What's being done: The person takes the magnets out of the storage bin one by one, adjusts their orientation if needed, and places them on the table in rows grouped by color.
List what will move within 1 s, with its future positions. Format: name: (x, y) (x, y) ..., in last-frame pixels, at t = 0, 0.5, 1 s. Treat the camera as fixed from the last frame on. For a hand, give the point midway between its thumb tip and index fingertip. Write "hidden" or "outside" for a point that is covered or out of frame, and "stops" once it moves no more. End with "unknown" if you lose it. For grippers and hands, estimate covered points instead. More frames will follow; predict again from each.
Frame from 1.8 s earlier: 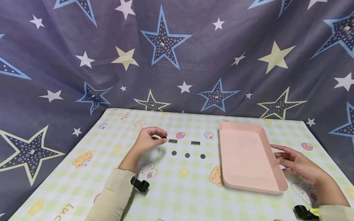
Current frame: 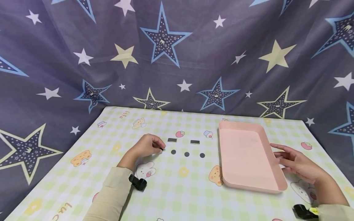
left hand: (159, 149) (159, 148) (160, 142)

